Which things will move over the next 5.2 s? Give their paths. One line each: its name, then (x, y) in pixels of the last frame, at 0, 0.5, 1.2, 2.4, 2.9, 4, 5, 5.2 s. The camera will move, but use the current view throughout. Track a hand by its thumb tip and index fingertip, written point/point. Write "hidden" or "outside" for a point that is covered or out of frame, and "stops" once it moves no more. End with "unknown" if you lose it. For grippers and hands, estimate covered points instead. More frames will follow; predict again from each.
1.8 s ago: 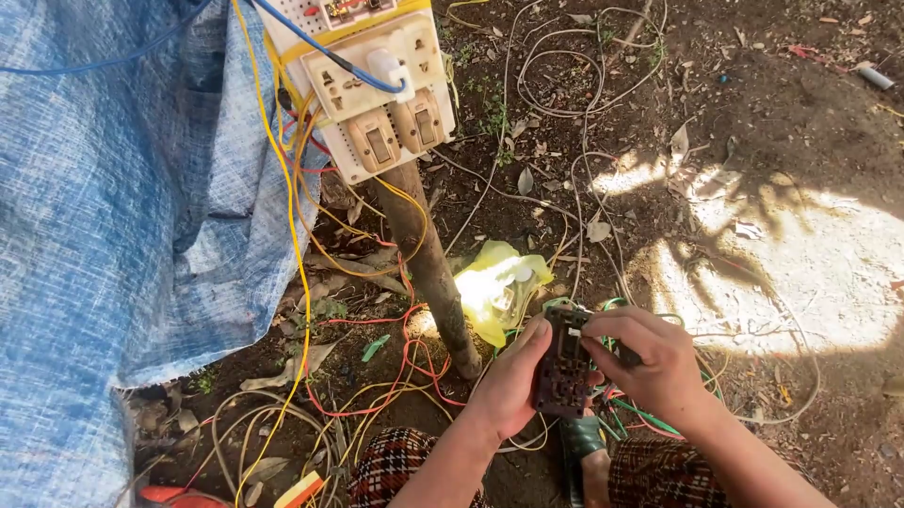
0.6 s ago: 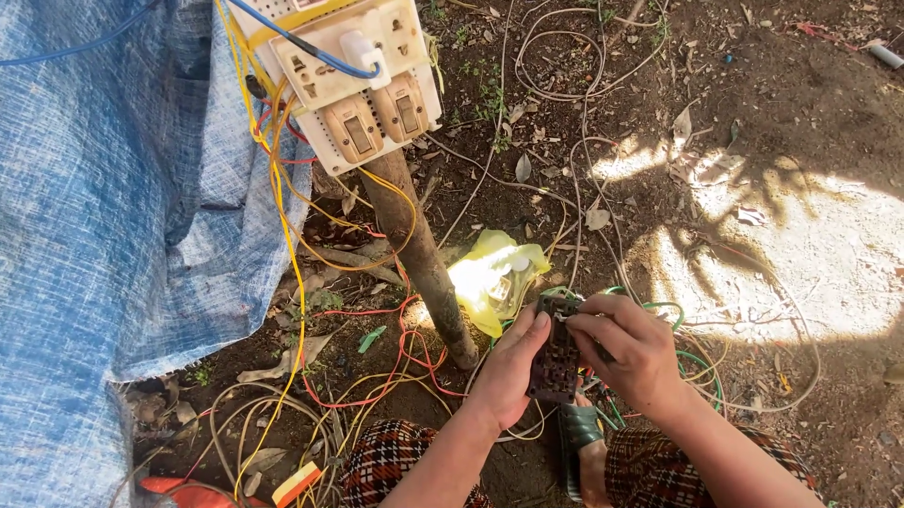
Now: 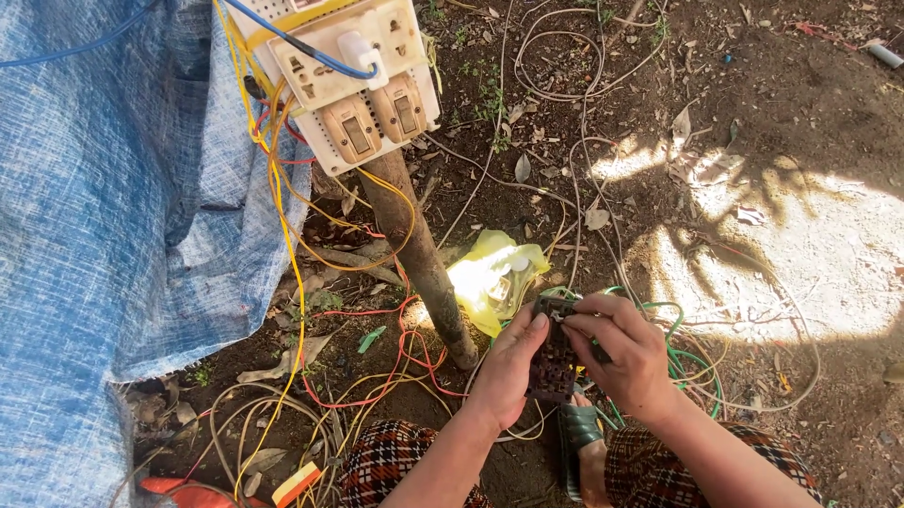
black electrical socket block: (554, 350) (554, 349) (561, 350) (563, 346) (560, 345) (533, 338) stops
black-handled screwdriver: (599, 353) (596, 358) (608, 333) (613, 327) (611, 329) (647, 303) (609, 314) (605, 320)
left hand: (543, 319)/(561, 304) (545, 324)/(563, 311) (556, 333)/(568, 319) (557, 332)/(569, 317) (554, 331)/(566, 318) (530, 315)/(543, 302) (531, 314)/(542, 313) (531, 316)/(540, 312)
right hand: (572, 329)/(572, 319) (574, 326)/(574, 317) (577, 320)/(577, 311) (580, 319)/(579, 308) (582, 319)/(575, 305) (625, 304)/(631, 288) (588, 321)/(608, 301) (580, 328)/(595, 310)

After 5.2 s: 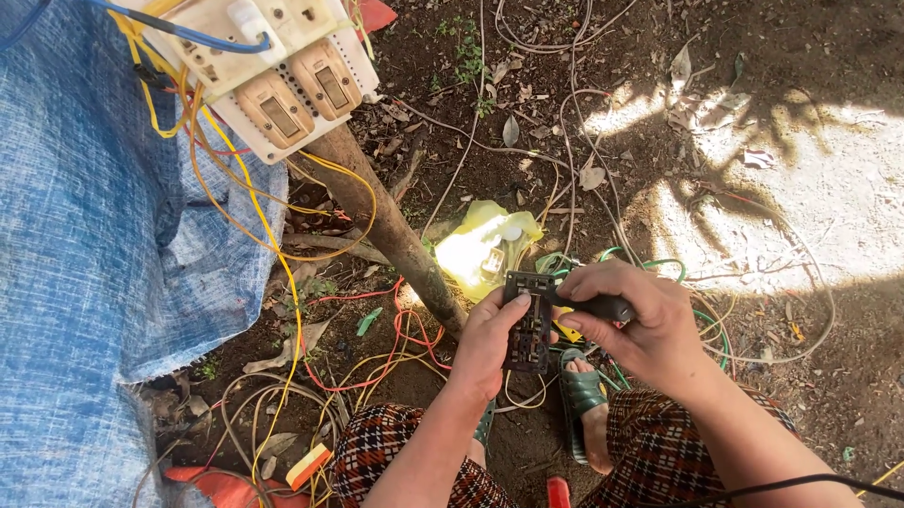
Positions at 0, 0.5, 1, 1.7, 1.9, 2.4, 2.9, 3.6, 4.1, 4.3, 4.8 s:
black-handled screwdriver: (589, 303) (577, 296) (564, 294) (567, 289) (569, 292) (563, 295) (568, 292) (565, 294) (558, 296) stops
right hand: (564, 313)/(578, 293) (562, 306)/(571, 278) (555, 308)/(571, 276) (560, 299)/(564, 271) (553, 306)/(560, 265) (555, 308)/(561, 277) (553, 313)/(556, 274) (554, 310)/(561, 268) (555, 310)/(558, 280) (549, 311)/(559, 278) (545, 311)/(559, 282)

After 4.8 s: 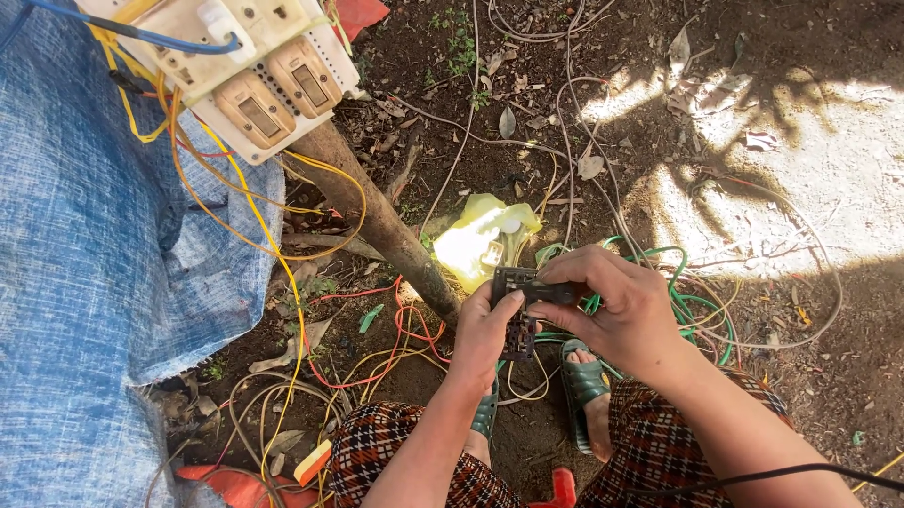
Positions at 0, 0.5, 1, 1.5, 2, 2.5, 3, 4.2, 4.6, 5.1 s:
black electrical socket block: (514, 315) (513, 314) (509, 312) (459, 317) (422, 365) (428, 357) (470, 304) (511, 299) (502, 298) (495, 295)
black-handled screwdriver: (547, 292) (541, 291) (539, 293) (562, 222) (565, 233) (569, 246) (575, 264) (552, 309) (547, 320) (541, 335)
left hand: (517, 296)/(522, 291) (512, 297)/(519, 295) (509, 293)/(513, 280) (453, 312)/(455, 274) (400, 374)/(418, 320) (407, 365)/(424, 311) (468, 302)/(471, 271) (510, 295)/(505, 279) (510, 297)/(504, 273) (481, 278)/(492, 255)
right hand: (536, 305)/(550, 276) (536, 306)/(549, 277) (526, 306)/(550, 279) (546, 231)/(544, 214) (549, 258)/(550, 247) (553, 247)/(559, 247) (545, 295)/(537, 289) (521, 306)/(509, 296) (518, 302)/(511, 305) (507, 314)/(500, 315)

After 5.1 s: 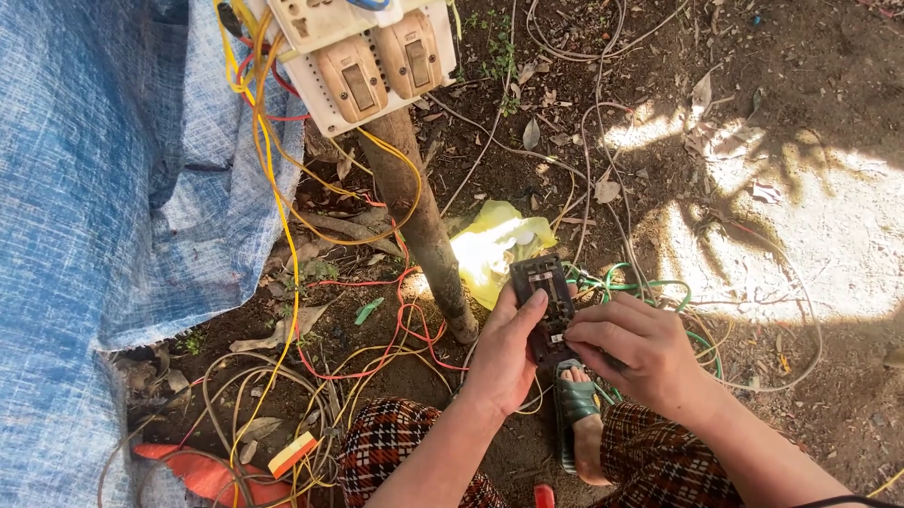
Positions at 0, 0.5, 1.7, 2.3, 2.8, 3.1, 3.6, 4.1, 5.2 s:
black-handled screwdriver: (613, 361) (641, 357) hidden (603, 362) (614, 360) (614, 361) (611, 354) stops
left hand: (541, 292)/(543, 268) (537, 300)/(547, 264) (529, 292)/(549, 273) (545, 331)/(549, 274) (555, 351)/(551, 273) (553, 351)/(553, 275) (551, 345)/(556, 279) (554, 344)/(559, 280) (549, 333)/(550, 274)
right hand: (574, 334)/(567, 334) (595, 343)/(595, 332) (568, 344)/(563, 333) (577, 346)/(572, 337) (585, 350)/(581, 338) (588, 348)/(583, 337) (589, 343)/(586, 333) (585, 348)/(581, 342) (576, 332)/(571, 331)

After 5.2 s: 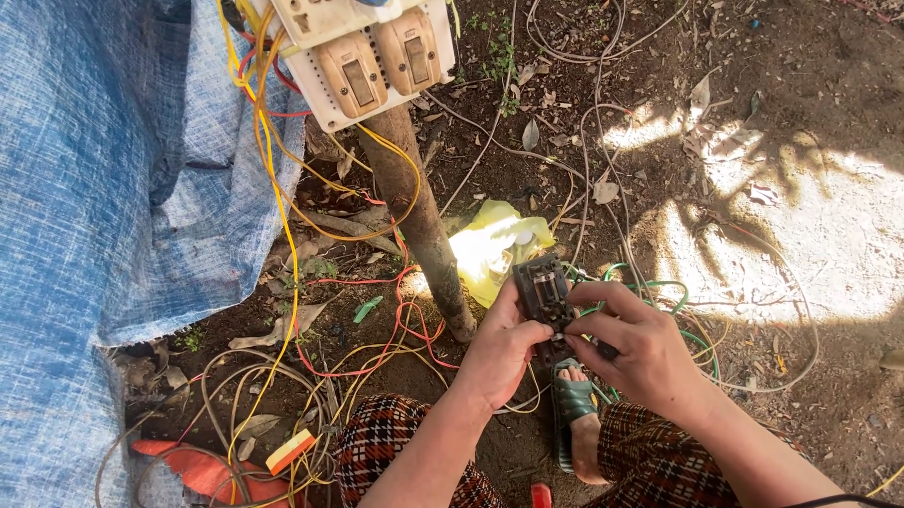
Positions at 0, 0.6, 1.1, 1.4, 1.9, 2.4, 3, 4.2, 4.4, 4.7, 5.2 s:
black electrical socket block: (548, 308) (542, 289) (537, 286) (532, 289) (533, 291) (534, 290) (514, 257) (507, 246) stops
black-handled screwdriver: (605, 349) (677, 313) (665, 304) (639, 325) (635, 332) (633, 337) (602, 275) (599, 257) (593, 260) (599, 260) (603, 258)
left hand: (546, 333)/(547, 274) (532, 306)/(540, 270) (543, 321)/(534, 260) (534, 325)/(529, 266) (537, 325)/(530, 265) (535, 324)/(532, 268) (518, 285)/(514, 254) (516, 272)/(509, 241) stops
right hand: (573, 332)/(568, 331) (642, 320)/(640, 299) (647, 324)/(659, 296) (615, 344)/(633, 322) (606, 351)/(631, 331) (602, 355)/(623, 337) (595, 289)/(616, 259) (607, 270)/(615, 232) (590, 277)/(609, 242) (602, 274)/(613, 243) (607, 272)/(622, 234)

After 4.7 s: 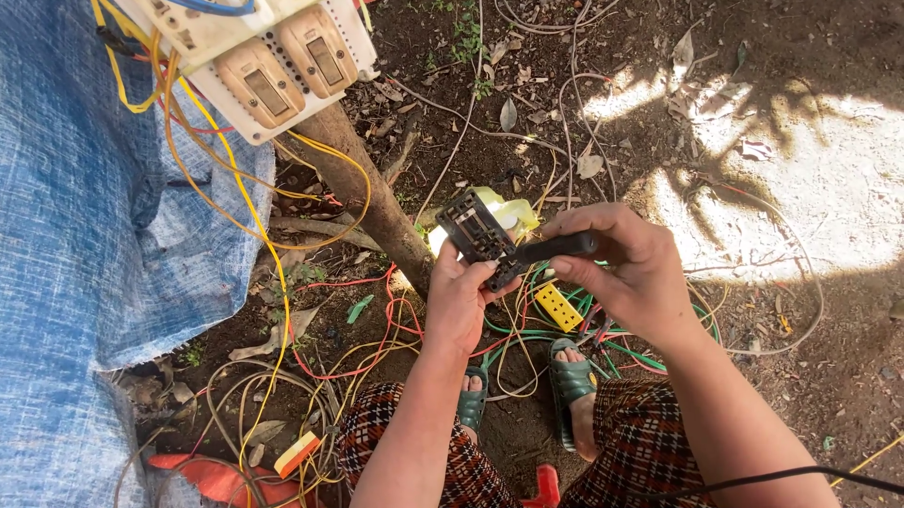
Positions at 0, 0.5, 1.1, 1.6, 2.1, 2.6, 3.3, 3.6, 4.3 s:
black electrical socket block: (480, 238) (480, 240) (481, 243) (476, 243) (472, 240) (441, 247) (439, 270) (446, 269) (501, 289)
black-handled screwdriver: (552, 248) (558, 246) (550, 251) (547, 251) (541, 252) (648, 218) (638, 246) (643, 243) (596, 272)
left hand: (491, 264)/(483, 233) (489, 268)/(482, 237) (490, 267)/(482, 238) (487, 267)/(479, 237) (481, 268)/(475, 239) (455, 276)/(443, 234) (455, 308)/(442, 271) (459, 302)/(446, 260) (495, 331)/(492, 263)
right hand: (558, 262)/(564, 230) (563, 260)/(574, 220) (557, 266)/(571, 225) (556, 263)/(560, 235) (542, 266)/(558, 235) (657, 205)/(671, 179) (627, 224)/(619, 205) (605, 249)/(600, 224) (560, 259)/(546, 243)

